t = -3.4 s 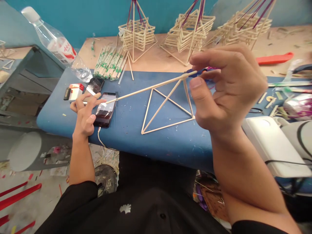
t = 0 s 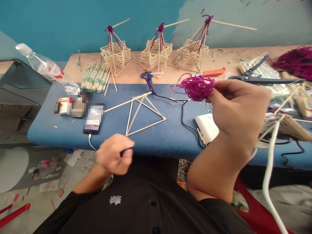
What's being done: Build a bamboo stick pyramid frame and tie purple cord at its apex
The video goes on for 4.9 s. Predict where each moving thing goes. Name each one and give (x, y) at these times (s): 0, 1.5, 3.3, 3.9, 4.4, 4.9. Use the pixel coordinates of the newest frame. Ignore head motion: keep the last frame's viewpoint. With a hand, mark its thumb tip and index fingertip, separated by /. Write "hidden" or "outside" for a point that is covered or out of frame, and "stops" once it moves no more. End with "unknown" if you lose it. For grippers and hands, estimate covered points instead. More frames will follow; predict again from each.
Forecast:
bundle of purple cord: (197, 88) (182, 113) hidden hidden hidden hidden
single purple cord strand: hidden (125, 141) (122, 167) (144, 155) (145, 167) (122, 159)
right hand: (205, 92)/(202, 85) (199, 104)/(199, 103) (158, 160)/(162, 168) (159, 149)/(161, 157) (155, 174)/(158, 179) (184, 168)/(194, 186)

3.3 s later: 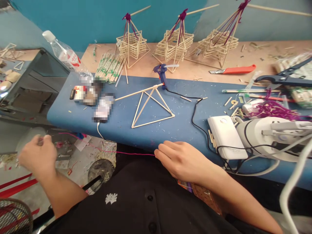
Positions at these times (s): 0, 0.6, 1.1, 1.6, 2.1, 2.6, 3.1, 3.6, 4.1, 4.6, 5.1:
single purple cord strand: (124, 153) (147, 145) (146, 156) (125, 145) (105, 134) (132, 133) (144, 127) (150, 139) (155, 131) (155, 128) (146, 120)
right hand: (160, 153)/(163, 161) (163, 142)/(164, 150) (155, 165)/(158, 171) (186, 163)/(194, 182) (197, 104)/(210, 90) (137, 139)/(141, 135) (161, 123)/(158, 126) (182, 109)/(179, 115) (168, 111)/(163, 109) (158, 115)/(157, 119) (158, 106)/(155, 108)

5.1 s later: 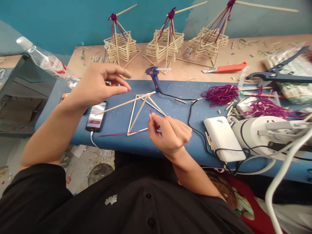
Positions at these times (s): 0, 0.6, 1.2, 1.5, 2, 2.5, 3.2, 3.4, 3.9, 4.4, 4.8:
single purple cord strand: (141, 131) (141, 122) (141, 121) (141, 120) (142, 121) (142, 121) (144, 120) (145, 119) (155, 105) (152, 107) (150, 110)
left hand: (131, 92)/(129, 77) (140, 101)/(135, 97) (144, 101)/(142, 95) (147, 105)/(146, 94) (146, 102)/(144, 95) (146, 100)/(146, 91) (146, 104)/(147, 90) (148, 103)/(146, 89) (146, 88)/(134, 71) (154, 88)/(148, 80) (144, 101)/(142, 79)
right hand: (153, 115)/(150, 118) (146, 111)/(144, 108) (144, 110)/(143, 107) (144, 109)/(142, 107) (145, 109)/(143, 107) (147, 109)/(143, 110) (148, 108)/(144, 106) (148, 107)/(143, 105) (168, 97)/(162, 93) (160, 86)/(152, 86) (165, 102)/(160, 106)

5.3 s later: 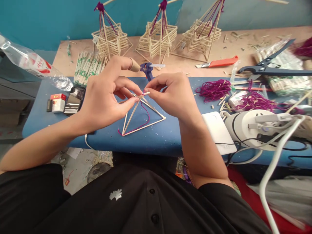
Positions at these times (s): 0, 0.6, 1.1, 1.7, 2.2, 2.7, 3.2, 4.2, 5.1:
single purple cord strand: (146, 110) (142, 106) (143, 103) (142, 103) (144, 106) (144, 109) (143, 109) (144, 106) (141, 103)
left hand: (142, 100)/(139, 75) (142, 99)/(140, 89) (140, 100)/(141, 73) (142, 101)/(144, 76) (141, 100)/(138, 77) (141, 99)/(137, 77) (137, 101)/(136, 75) (142, 111)/(140, 106) (137, 110)/(134, 107)
right hand: (147, 91)/(145, 94) (146, 108)/(140, 112) (145, 107)/(144, 117) (144, 107)/(145, 116) (149, 111)/(145, 112) (143, 75)/(144, 81) (143, 78)/(143, 84) (145, 115)/(143, 118) (138, 119)/(136, 119)

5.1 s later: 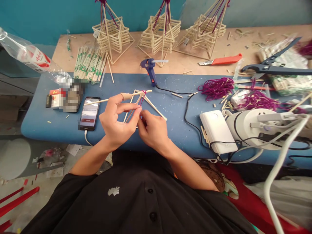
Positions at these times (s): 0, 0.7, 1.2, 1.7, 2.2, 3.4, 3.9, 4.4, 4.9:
single purple cord strand: (142, 99) (145, 96) (147, 97) (146, 98) (144, 97) (143, 97) (148, 100) (144, 89) (143, 94)
left hand: (139, 106)/(136, 102) (137, 108)/(139, 89) (137, 108)/(137, 87) (139, 108)/(133, 90) (139, 108)/(132, 91) (140, 111)/(130, 93) (138, 110)/(137, 91) (135, 110)/(138, 88) (135, 110)/(132, 91)
right hand: (139, 116)/(136, 115) (156, 53)/(164, 73) (132, 86)/(133, 89) unknown

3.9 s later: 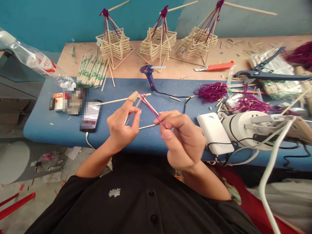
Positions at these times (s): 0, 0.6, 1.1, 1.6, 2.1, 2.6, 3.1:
single purple cord strand: (147, 103) (144, 92) (142, 98) stops
left hand: (138, 112)/(138, 94) (136, 112)/(138, 91) (136, 112)/(132, 94) (136, 113)/(141, 92) (136, 112)/(140, 91) (137, 113)/(134, 86) (135, 113)/(135, 85)
right hand: (164, 131)/(163, 136) (147, 35)/(149, 51) (131, 83)/(130, 84) (134, 90)/(134, 91) (151, 79)/(146, 75) (146, 116)/(140, 107) (134, 116)/(139, 92)

